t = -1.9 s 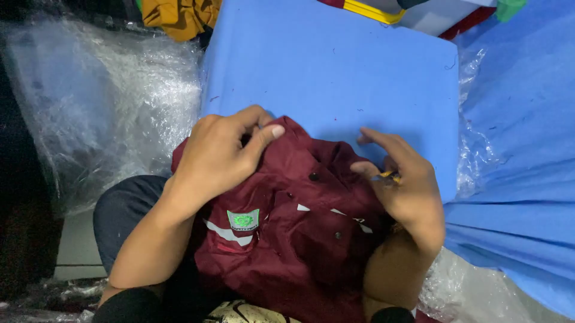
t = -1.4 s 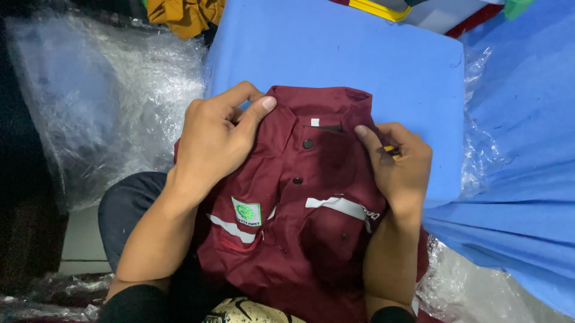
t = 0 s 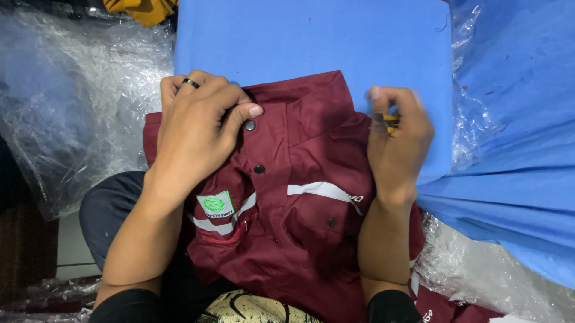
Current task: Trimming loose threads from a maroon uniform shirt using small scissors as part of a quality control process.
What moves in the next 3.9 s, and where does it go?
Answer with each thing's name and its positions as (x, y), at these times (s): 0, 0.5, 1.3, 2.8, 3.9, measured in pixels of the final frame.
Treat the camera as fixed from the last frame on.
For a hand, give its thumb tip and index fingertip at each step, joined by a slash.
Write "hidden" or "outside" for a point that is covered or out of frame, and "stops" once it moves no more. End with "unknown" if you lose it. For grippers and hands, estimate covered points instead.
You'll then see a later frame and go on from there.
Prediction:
small yellow thread scissors: (387, 122) (366, 131) (327, 157) (316, 176) (320, 174)
left hand: (264, 107)/(247, 118) (263, 106)/(248, 119) (286, 123)/(275, 119) (276, 122)/(275, 130) (269, 143)/(283, 142)
right hand: (378, 91)/(373, 106) (350, 102)/(360, 89) (301, 123)/(301, 121) (291, 150)/(297, 142) (287, 153)/(290, 145)

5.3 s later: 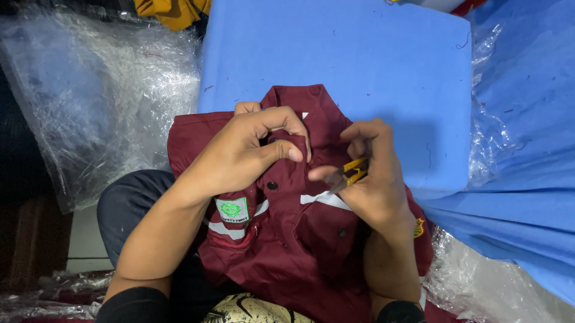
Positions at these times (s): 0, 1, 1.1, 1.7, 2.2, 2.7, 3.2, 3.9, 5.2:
small yellow thread scissors: (349, 172) (344, 149) (343, 147) (342, 145) (343, 145) (343, 145) (345, 145) (343, 147) (340, 152)
right hand: (310, 174)/(345, 139) (345, 142)/(339, 133) (343, 139)/(335, 133) (339, 140)/(332, 132) (333, 148)/(331, 133) (334, 146)/(333, 132) (339, 147)/(336, 134) (336, 149)/(334, 135) (335, 154)/(331, 143)

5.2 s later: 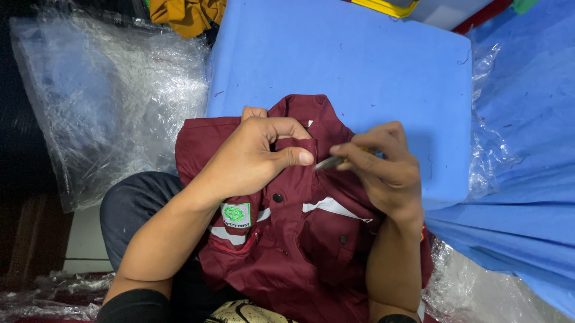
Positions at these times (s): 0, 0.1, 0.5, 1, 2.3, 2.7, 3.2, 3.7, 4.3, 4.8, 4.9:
maroon uniform shirt: (295, 220) (295, 220) (294, 217) (296, 215) (296, 209) stops
small yellow thread scissors: (343, 160) (334, 178) (347, 145) (343, 143) (340, 172) (332, 179) (328, 172) (327, 166) stops
left hand: (318, 161)/(313, 155) (316, 159)/(312, 153) (317, 163)/(324, 129) (305, 145)/(302, 137) (301, 146)/(303, 131) (298, 147)/(300, 130) (297, 141)/(295, 126) (296, 136)/(289, 124) (296, 134)/(287, 123) stops
right hand: (339, 161)/(335, 150) (326, 177)/(323, 168) (343, 148)/(345, 128) (341, 147)/(344, 131) (329, 167)/(341, 140) (320, 174)/(335, 145) (318, 165)/(336, 140) (317, 158)/(334, 135) (320, 156)/(328, 136) (322, 155)/(328, 135) (324, 152)/(331, 134)

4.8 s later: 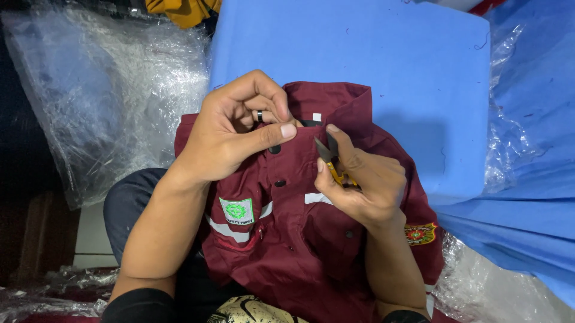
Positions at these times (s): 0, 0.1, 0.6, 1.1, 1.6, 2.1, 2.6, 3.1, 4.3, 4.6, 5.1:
small yellow thread scissors: (332, 163) (332, 162) (331, 163) (332, 161) (333, 161) (332, 164) (334, 160) (337, 159) (328, 158) (326, 158) (322, 154)
left hand: (297, 129)/(284, 117) (295, 128)/(283, 118) (296, 130)/(283, 122) (297, 131)/(285, 123) (297, 130)/(285, 122) (298, 130)/(284, 124) (297, 130)/(285, 127) (299, 129)/(287, 126) (298, 126)/(285, 125) (294, 125)/(268, 127) (293, 128)/(259, 128)

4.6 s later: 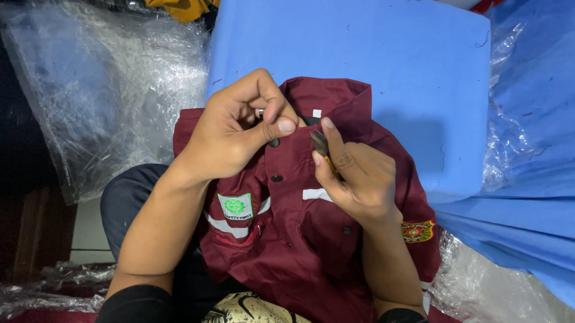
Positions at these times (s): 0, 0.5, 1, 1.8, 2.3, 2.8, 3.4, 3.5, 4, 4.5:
small yellow thread scissors: (326, 155) (323, 151) (327, 159) (342, 157) (345, 136) (347, 142) (352, 140) (352, 140) (352, 141) (335, 161)
right hand: (319, 148)/(328, 126) (320, 151)/(324, 126) (316, 152)/(326, 126) (330, 151)/(348, 120) (347, 128)/(352, 108) (356, 138)/(358, 115) (369, 149)/(331, 124) (369, 151)/(330, 125) (371, 146)/(329, 126) (324, 153)/(309, 155)

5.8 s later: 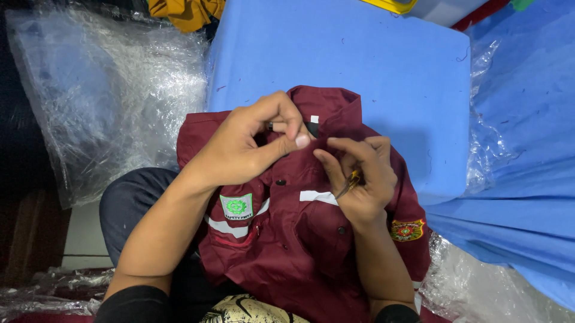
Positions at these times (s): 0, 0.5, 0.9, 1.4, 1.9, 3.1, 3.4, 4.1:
small yellow thread scissors: (353, 179) (354, 177) (365, 178) (318, 190) (390, 153) (415, 170) (360, 177) (382, 168)
left hand: (307, 139)/(295, 140) (308, 147)/(298, 150) (300, 121)/(284, 123) (297, 112)/(279, 112) (318, 139)/(301, 133) (302, 117)/(268, 142) (287, 102)/(257, 135) (288, 153)/(298, 135)
right hand: (319, 151)/(332, 143) (319, 161)/(340, 133) (337, 152)/(340, 146) (305, 158)/(294, 166) (356, 137)/(365, 123) (419, 138)/(409, 115) (349, 145)/(334, 138) (374, 139)/(359, 127)

